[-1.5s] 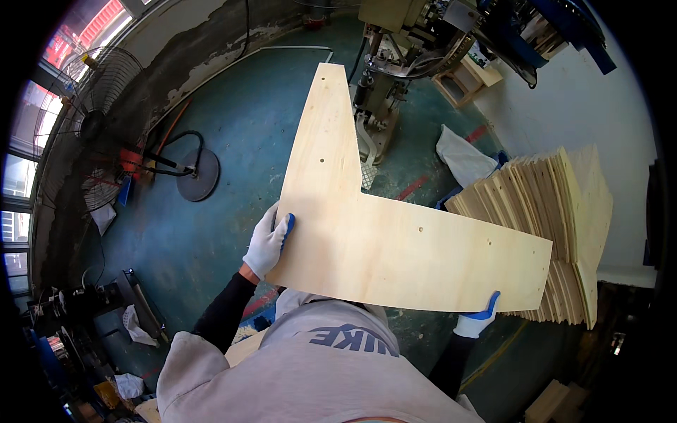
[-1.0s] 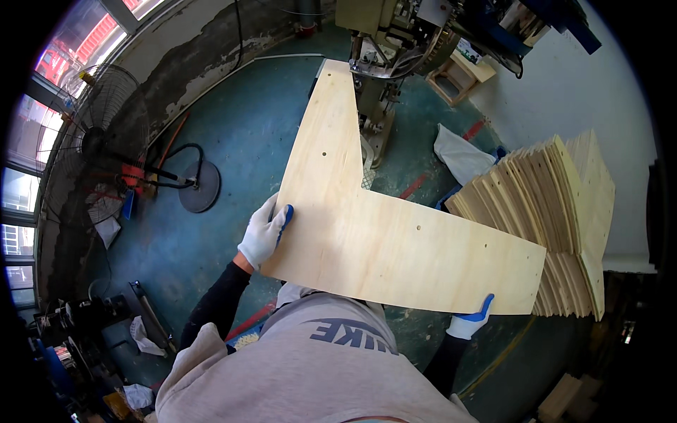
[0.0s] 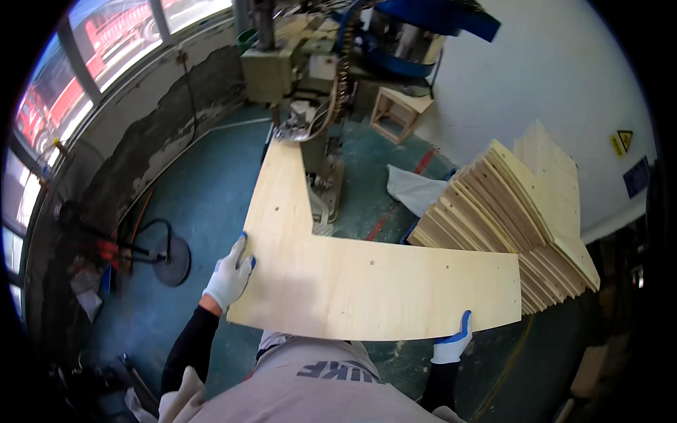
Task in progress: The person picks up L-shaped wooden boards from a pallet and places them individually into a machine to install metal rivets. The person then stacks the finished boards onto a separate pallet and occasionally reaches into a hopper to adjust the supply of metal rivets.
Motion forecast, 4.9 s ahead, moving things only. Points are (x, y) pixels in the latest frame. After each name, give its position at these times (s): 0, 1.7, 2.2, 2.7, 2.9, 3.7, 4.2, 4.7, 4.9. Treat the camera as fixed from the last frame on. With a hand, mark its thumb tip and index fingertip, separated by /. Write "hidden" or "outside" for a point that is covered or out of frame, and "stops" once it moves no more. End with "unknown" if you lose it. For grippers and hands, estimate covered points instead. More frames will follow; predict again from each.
L-shaped plywood board: (344, 286) (329, 214) (322, 203) (314, 206) (307, 213) (303, 223) (308, 216) (266, 199) (259, 179)
left hand: (249, 258)/(241, 234) (257, 180)/(255, 167) (258, 167)/(257, 155) (242, 179)/(248, 163) (241, 182)/(248, 164) (238, 187)/(246, 169) (241, 189)/(247, 170) (193, 188)/(195, 174) (188, 170)/(190, 158)
right hand: (471, 312)/(463, 299) (454, 268)/(447, 259) (448, 271)/(440, 263) (409, 274)/(412, 265) (404, 286)/(403, 274) (394, 302)/(393, 291) (404, 294)/(403, 283) (371, 246)/(367, 237) (358, 216)/(355, 209)

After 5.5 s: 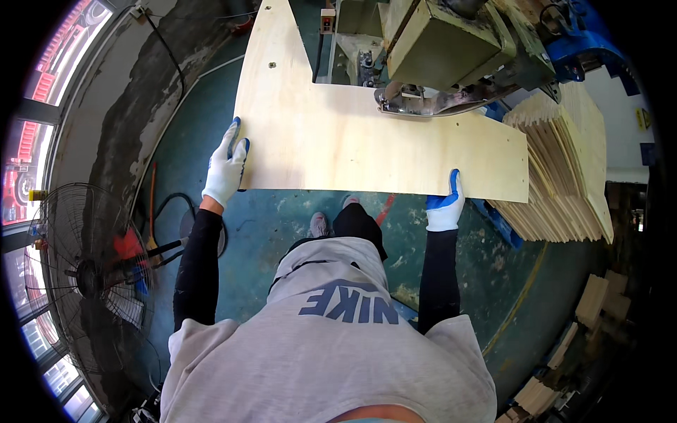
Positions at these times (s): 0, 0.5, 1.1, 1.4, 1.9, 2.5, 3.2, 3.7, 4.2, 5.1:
L-shaped plywood board: (354, 137) (353, 137) (277, 168) (270, 155) (271, 143) (270, 147) (194, 154) (205, 132) (202, 128) (174, 148)
left hand: (244, 142)/(235, 123) (245, 140)/(234, 121) (166, 180)/(155, 164) (164, 171)/(153, 155) (171, 156)/(159, 141) (172, 163)/(173, 159) (111, 160)/(113, 157) (125, 139)/(127, 136) (125, 130)/(129, 130) (105, 164)/(111, 167)
right hand: (459, 172)/(451, 161) (470, 179)/(461, 166) (442, 192)/(430, 180) (438, 179)/(426, 168) (433, 172)/(421, 162) (466, 168)/(453, 155) (390, 203)/(382, 188) (395, 177)/(390, 164) (392, 175)/(391, 165) (387, 161)/(383, 149)

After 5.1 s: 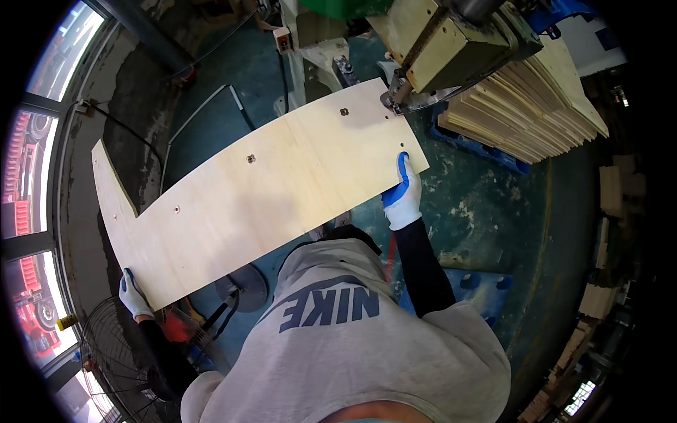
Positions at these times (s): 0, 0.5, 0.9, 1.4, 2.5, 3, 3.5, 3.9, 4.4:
L-shaped plywood board: (199, 227) (203, 219) (201, 213) (198, 213) (194, 235) (388, 216) (530, 186) (562, 122) (560, 63)
left hand: (126, 269)/(133, 269) (129, 260)/(134, 259) (127, 257)/(130, 254) (128, 264)/(133, 262) (120, 282)/(125, 280) (280, 248)/(278, 258) (489, 200)/(490, 172) (555, 125)/(550, 101) (565, 68)/(560, 55)
right hand: (409, 156)/(398, 146) (408, 153)/(398, 147) (393, 166)/(388, 159) (382, 141)/(377, 141) (396, 167)/(386, 159) (512, 222)/(517, 209) (556, 202)/(560, 193) (591, 136)/(588, 123) (578, 65)/(572, 57)

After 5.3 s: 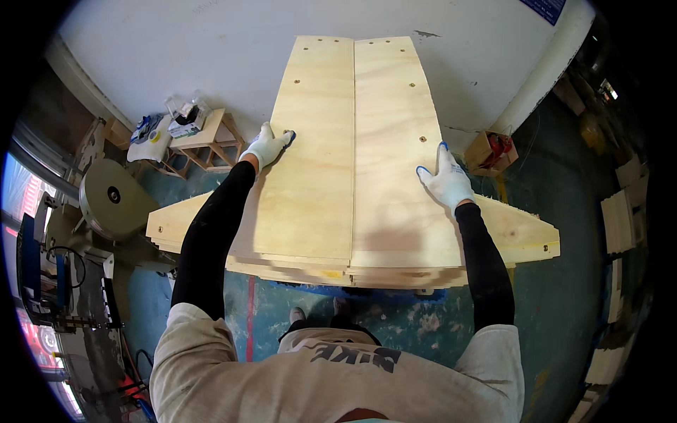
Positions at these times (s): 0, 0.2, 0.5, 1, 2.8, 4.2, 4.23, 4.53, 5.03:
L-shaped plywood board: (307, 169) (290, 180) (260, 198) stops
L-shaped plywood board: outside outside outside outside outside (211, 344) (198, 349) (149, 365) (152, 364)
left hand: (289, 134)/(267, 126) (263, 144)/(242, 126) (253, 331)/(246, 320) outside outside (128, 398)/(126, 384) (122, 398)/(120, 382) (79, 371)/(68, 357) unknown
right hand: (421, 169)/(445, 143) (414, 159)/(433, 133) (326, 197)/(321, 178) (213, 376)/(213, 374) outside (175, 382)/(175, 373) (178, 387)/(177, 374) (225, 397)/(247, 388) (210, 385)/(211, 376)

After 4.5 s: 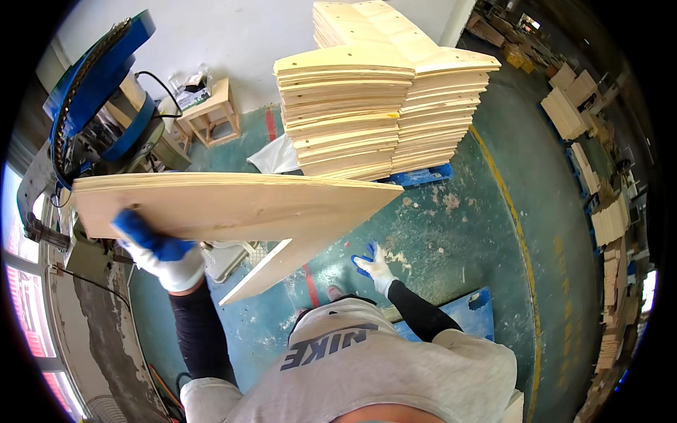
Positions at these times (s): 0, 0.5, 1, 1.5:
L-shaped plywood board: (275, 208) (273, 224) (315, 207) (137, 325)
left hand: (142, 229)/(119, 209) (65, 297)/(45, 204) (201, 291)/(184, 286) (179, 328)/(184, 321)
right hand: (354, 258)/(368, 243) (330, 258)/(327, 246) (367, 200)/(365, 193) (322, 255)/(313, 244)

